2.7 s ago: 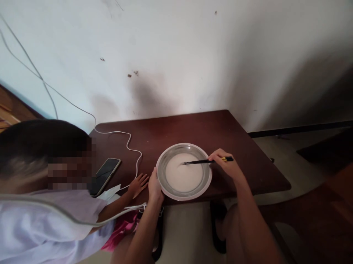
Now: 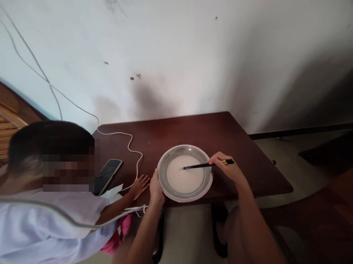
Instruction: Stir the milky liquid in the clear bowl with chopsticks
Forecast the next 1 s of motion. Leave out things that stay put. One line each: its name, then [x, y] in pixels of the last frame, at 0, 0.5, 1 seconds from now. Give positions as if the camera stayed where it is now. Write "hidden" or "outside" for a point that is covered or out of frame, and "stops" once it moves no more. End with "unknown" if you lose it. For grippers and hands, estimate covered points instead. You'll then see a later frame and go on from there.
black chopsticks with gold bands: [208, 165] [218, 168] [208, 167]

